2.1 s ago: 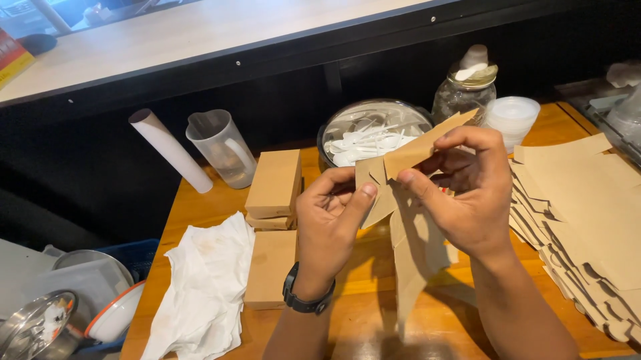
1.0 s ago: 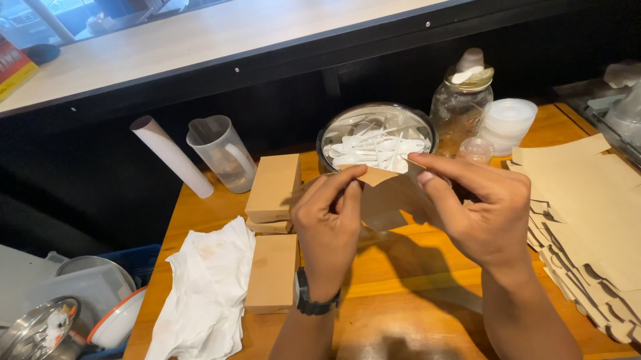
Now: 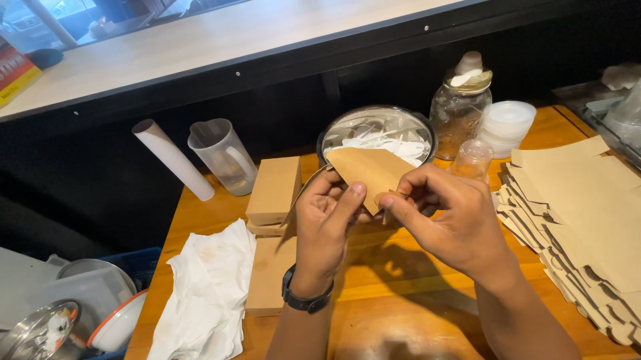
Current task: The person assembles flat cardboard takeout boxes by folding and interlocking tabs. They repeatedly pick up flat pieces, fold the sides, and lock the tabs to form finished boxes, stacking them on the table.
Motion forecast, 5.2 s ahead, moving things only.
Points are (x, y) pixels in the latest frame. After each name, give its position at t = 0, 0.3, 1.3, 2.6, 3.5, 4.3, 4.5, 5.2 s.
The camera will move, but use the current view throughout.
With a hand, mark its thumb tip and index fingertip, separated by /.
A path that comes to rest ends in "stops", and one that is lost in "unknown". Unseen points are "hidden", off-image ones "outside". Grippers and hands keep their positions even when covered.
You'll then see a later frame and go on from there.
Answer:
brown cardboard takeout box blank: (363, 172) (356, 162) (362, 166) (328, 144) (341, 180) (365, 175) stops
left hand: (360, 187)/(358, 173) (361, 190)/(360, 180) (377, 199)/(377, 189) (369, 196)/(388, 176) (388, 200)/(385, 197) (386, 205)/(376, 170) (394, 211)/(386, 181) (402, 208)/(400, 178)
right hand: (384, 199)/(404, 204) (385, 191)/(403, 199) (389, 194)/(397, 193) (394, 198)/(389, 170) (403, 190)/(423, 138) (405, 182)/(425, 138) (405, 181)/(427, 140) (413, 176)/(436, 135)

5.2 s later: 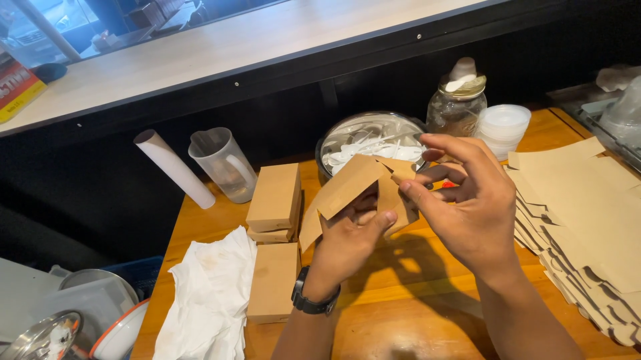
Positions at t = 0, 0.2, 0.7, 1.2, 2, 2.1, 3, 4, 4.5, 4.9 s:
brown cardboard takeout box blank: (361, 178) (374, 180) (335, 170) (373, 163) (339, 172) (347, 171) (355, 172) (325, 177) (334, 161) (397, 208)
left hand: (396, 213)/(393, 183) (384, 191)/(381, 175) (378, 206)/(370, 187) (371, 191)/(367, 211) (379, 199)/(368, 191) (381, 201)/(360, 186) (381, 190)/(374, 184) (337, 209)/(340, 193) (358, 214)/(374, 193) (414, 306)/(430, 280)
right hand: (404, 181)/(425, 140) (395, 193)/(417, 141) (399, 188)/(419, 144) (395, 179)/(405, 177) (395, 184)/(426, 153) (396, 185)/(429, 152) (398, 185)/(429, 158) (391, 198)/(397, 179) (382, 233)/(371, 191) (421, 177)/(406, 173)

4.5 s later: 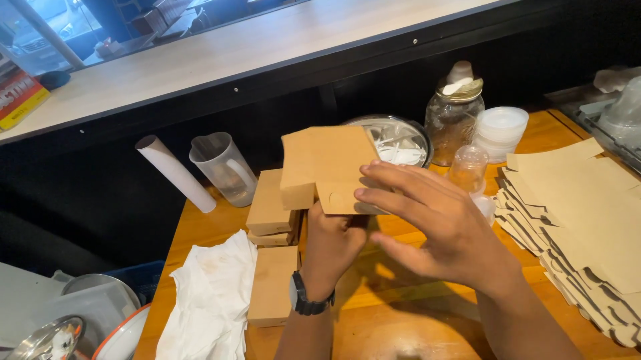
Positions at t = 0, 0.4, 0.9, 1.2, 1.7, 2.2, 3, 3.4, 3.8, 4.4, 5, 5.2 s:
brown cardboard takeout box blank: (330, 165) (394, 211) (404, 195) (368, 204) (391, 209) (404, 227) (391, 222) (369, 211) (362, 219) (357, 230) (352, 230) (349, 228)
left hand: (356, 217)/(371, 196) (409, 308)/(425, 281) (356, 198)/(356, 195) (361, 196)/(356, 172) (379, 205)/(387, 193) (377, 208)/(373, 203) (339, 181)/(364, 182) (344, 186)/(348, 189) (361, 187)/(351, 185) (371, 198)/(364, 198) (369, 195)/(360, 191) (370, 195)/(360, 191)
right hand: (378, 236)/(366, 195) (417, 180)/(402, 176) (418, 160)/(425, 167) (373, 213)/(374, 187) (405, 174)/(398, 150) (417, 169)/(406, 148) (379, 231)/(363, 193) (380, 196)/(381, 188) (385, 193)/(381, 195) (377, 192)/(378, 193) (379, 192)/(377, 190) (376, 192)/(370, 193)

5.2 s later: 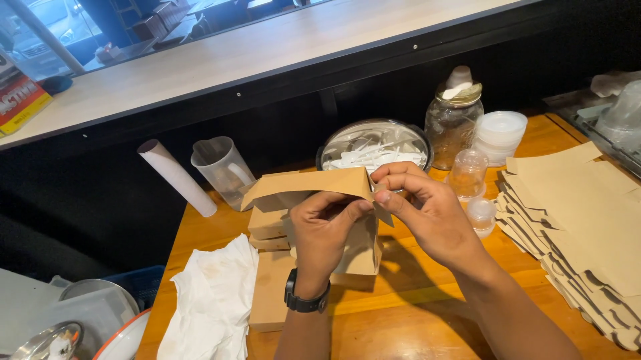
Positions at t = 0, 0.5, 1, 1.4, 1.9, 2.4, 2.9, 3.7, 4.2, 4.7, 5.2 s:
brown cardboard takeout box blank: (353, 230) (358, 239) (343, 214) (320, 202) (313, 203) (342, 222) (330, 213) (306, 199) (367, 239) (364, 248) (355, 238)
left hand: (373, 198)/(363, 193) (364, 200)/(357, 199) (368, 196)/(362, 195) (370, 198)/(368, 200) (378, 199)/(375, 199) (368, 206)/(362, 205) (360, 203)/(358, 205) (364, 211)/(367, 209) (358, 207)/(356, 209) (372, 209)/(368, 209) (366, 209)/(363, 207)
right hand: (379, 195)/(373, 195) (374, 197)/(374, 197) (378, 198)/(381, 198) (381, 195)/(386, 199) (380, 198)/(381, 198) (378, 206)/(378, 205) (370, 214)/(372, 200) (372, 209)/(380, 210) (365, 210)/(368, 211) (376, 197)/(376, 202) (377, 204)/(374, 208)

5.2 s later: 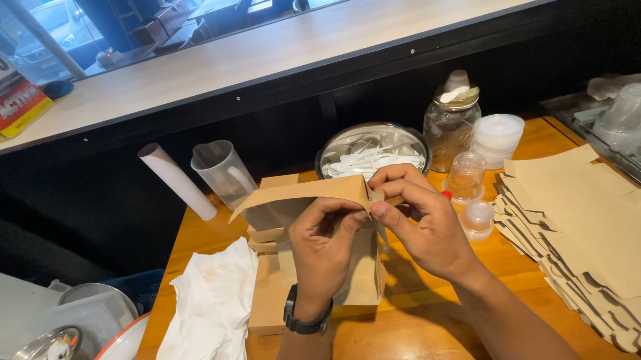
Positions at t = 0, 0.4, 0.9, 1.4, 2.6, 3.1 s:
brown cardboard takeout box blank: (353, 240) (343, 237) (365, 245) (368, 246) (352, 245) (365, 206)
left hand: (364, 211)/(361, 209) (365, 209)/(365, 208) (356, 204)/(359, 208) (363, 202)/(364, 206) (351, 215)/(357, 215) (352, 202)/(337, 205)
right hand: (374, 206)/(371, 210) (375, 206)/(378, 207) (373, 213)/(376, 216) (377, 200)/(382, 201) (360, 224)/(373, 199) (352, 220)/(385, 178)

